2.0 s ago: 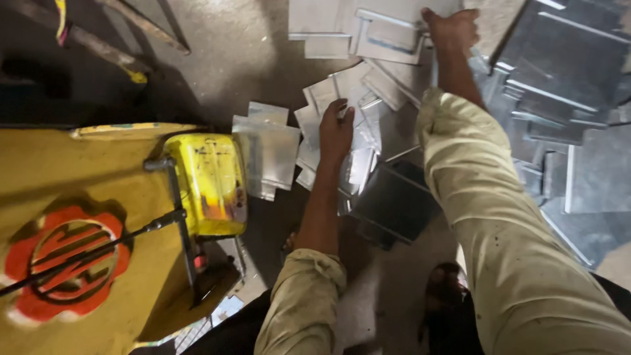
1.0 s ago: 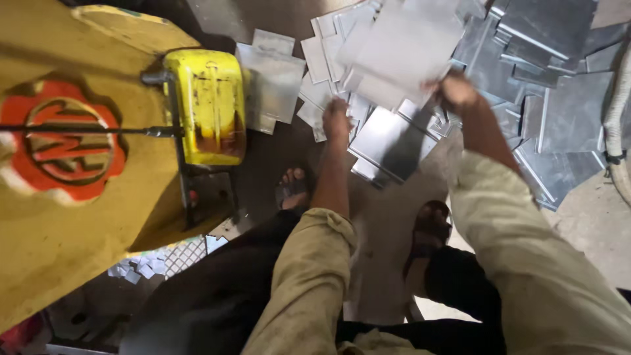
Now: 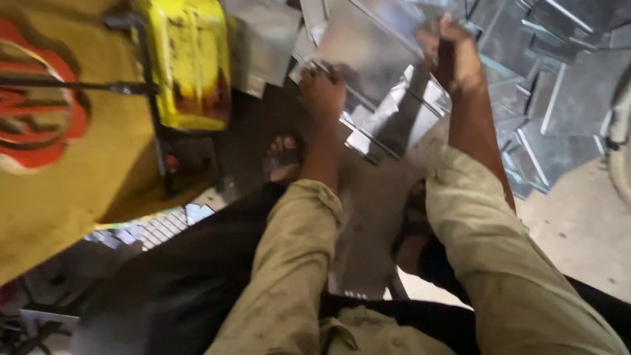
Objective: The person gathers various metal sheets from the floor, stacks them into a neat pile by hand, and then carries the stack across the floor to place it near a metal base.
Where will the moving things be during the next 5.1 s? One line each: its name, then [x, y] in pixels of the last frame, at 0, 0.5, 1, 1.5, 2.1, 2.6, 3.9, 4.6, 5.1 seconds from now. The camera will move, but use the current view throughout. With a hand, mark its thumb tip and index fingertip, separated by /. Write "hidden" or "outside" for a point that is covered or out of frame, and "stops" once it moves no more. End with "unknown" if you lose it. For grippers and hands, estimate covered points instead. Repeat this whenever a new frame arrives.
stack of metal sheets: [370, 54] [348, 43] [342, 40] [343, 71] [346, 88] [327, 115] [308, 107] [320, 132] [344, 81]
left hand: [337, 75]/[323, 74] [340, 80]/[304, 60] [304, 65]/[304, 76] [294, 53]/[279, 26] [333, 97]/[301, 86] [304, 67]/[292, 50] [295, 84]/[279, 52] [183, 58]/outside unknown
right hand: [447, 26]/[438, 30] [372, 62]/[396, 49] [369, 38]/[379, 4] [369, 55]/[392, 33] [379, 61]/[397, 56] [329, 90]/[328, 93] [376, 97]/[375, 66] [329, 121]/[337, 83] [346, 121]/[354, 87]

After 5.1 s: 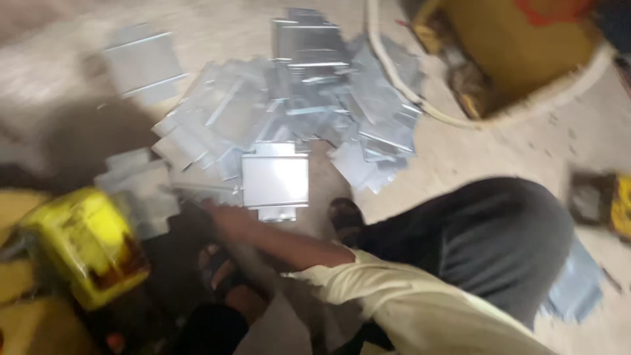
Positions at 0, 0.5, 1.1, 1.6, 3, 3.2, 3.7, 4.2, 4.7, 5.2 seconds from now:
stack of metal sheets: [205, 195] [188, 237] [171, 235] [168, 235] [203, 236] [205, 237] [200, 235] [198, 227] stops
shiny notched metal sheet: [275, 180] [275, 180] [275, 180] [275, 180] [267, 183] [271, 185] [199, 207] hidden hidden hidden
right hand: [226, 218]/[216, 194] [200, 245]/[185, 219] [177, 106]/[182, 106] [187, 110]/[186, 110] [285, 173]/[289, 170] [294, 180]/[300, 178] [224, 199]/[219, 183] [258, 167]/[253, 170] [235, 179]/[232, 184] [263, 154]/[265, 160]

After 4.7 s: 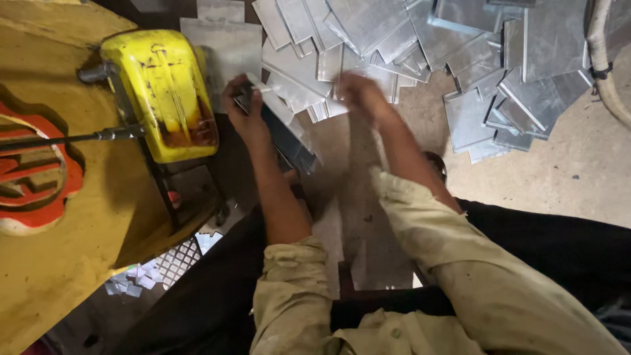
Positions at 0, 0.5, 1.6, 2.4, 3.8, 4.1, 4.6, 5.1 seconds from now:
notched metal sheet: hidden [388, 51] [303, 105] hidden hidden hidden hidden hidden
notched metal sheet: hidden hidden hidden [365, 18] [339, 4] [374, 35] hidden hidden
left hand: [257, 94]/[241, 81] [246, 96]/[244, 85] [257, 113]/[224, 92] [258, 102]/[235, 91] [247, 97]/[241, 91] [246, 100]/[240, 93] [248, 102]/[229, 91] [253, 102]/[230, 88]
right hand: [343, 80]/[334, 82] [380, 53]/[380, 62] [322, 107]/[322, 89] [387, 30]/[384, 39] [357, 14]/[365, 13] [417, 37]/[434, 16] [309, 73]/[296, 89] outside/[359, 6]

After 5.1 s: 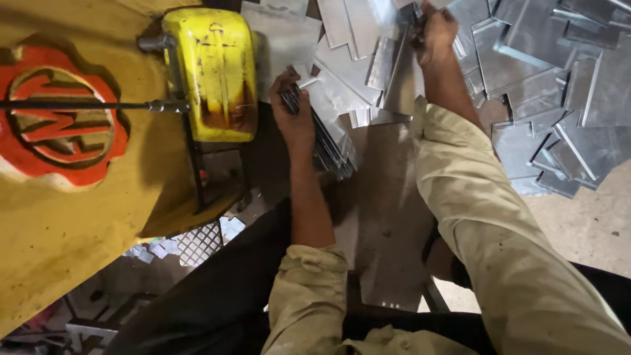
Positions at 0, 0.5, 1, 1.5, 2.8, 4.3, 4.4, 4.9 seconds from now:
stack of metal sheets: [323, 130] [324, 128] [319, 130] [320, 126] [320, 128] [318, 128] [321, 123] [356, 109]
notched metal sheet: [394, 15] [378, 69] hidden hidden hidden hidden hidden hidden
notched metal sheet: hidden hidden [374, 24] [367, 25] [376, 92] hidden hidden hidden
left hand: [306, 92]/[287, 74] [304, 93]/[291, 79] [302, 96]/[279, 81] [305, 96]/[284, 79] [294, 92]/[292, 82] [263, 62]/[300, 60] [268, 61]/[302, 68] [304, 26]/[306, 48]
right hand: [426, 3]/[428, 11] [418, 102]/[416, 103] [380, 72]/[376, 78] [354, 59]/[358, 43] [402, 94]/[410, 81] [338, 175]/[352, 145] [337, 172]/[352, 143] [371, 154]/[372, 147]

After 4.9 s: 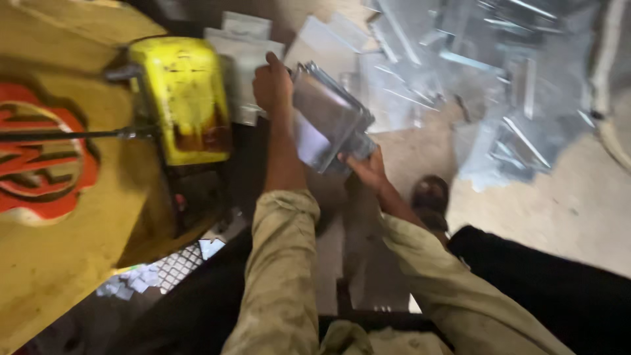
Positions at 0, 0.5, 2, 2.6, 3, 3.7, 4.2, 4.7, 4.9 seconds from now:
stack of metal sheets: [327, 118] outside outside outside outside outside outside hidden hidden
left hand: [270, 52]/[275, 71] outside outside outside outside outside [333, 90]/[318, 60] [333, 95]/[326, 77] [355, 92]/[351, 77]
right hand: [346, 156]/[346, 149] outside outside outside outside [499, 342]/[482, 325] [548, 255]/[534, 244] [552, 52]/[545, 43] [533, 25]/[547, 29]

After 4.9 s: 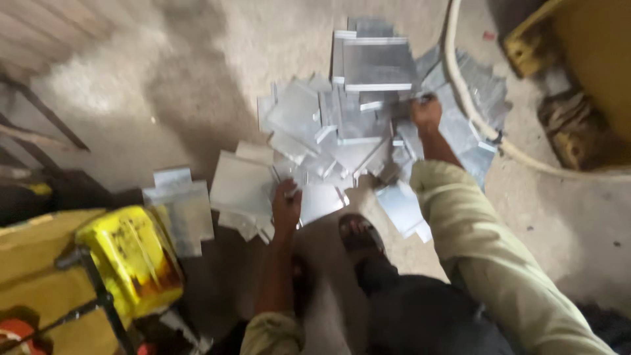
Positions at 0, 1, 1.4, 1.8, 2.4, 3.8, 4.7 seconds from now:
small stack of metal sheets: [377, 64] [375, 77] [370, 141] [365, 152] [308, 154] [291, 187] [292, 199]
notched metal sheet: hidden hidden hidden [359, 119] [359, 119] [342, 152] hidden
left hand: [299, 192]/[292, 182] [307, 186]/[303, 180] [303, 190]/[296, 181] [345, 175]/[329, 159] [309, 150]/[289, 125] [291, 194]/[265, 166] [285, 190]/[256, 180]
right hand: [408, 98]/[421, 95] [386, 110]/[391, 108] [400, 189]/[399, 193] [391, 157]/[399, 153] [376, 132]/[381, 122] [386, 147]/[388, 144] [399, 175]/[401, 163]

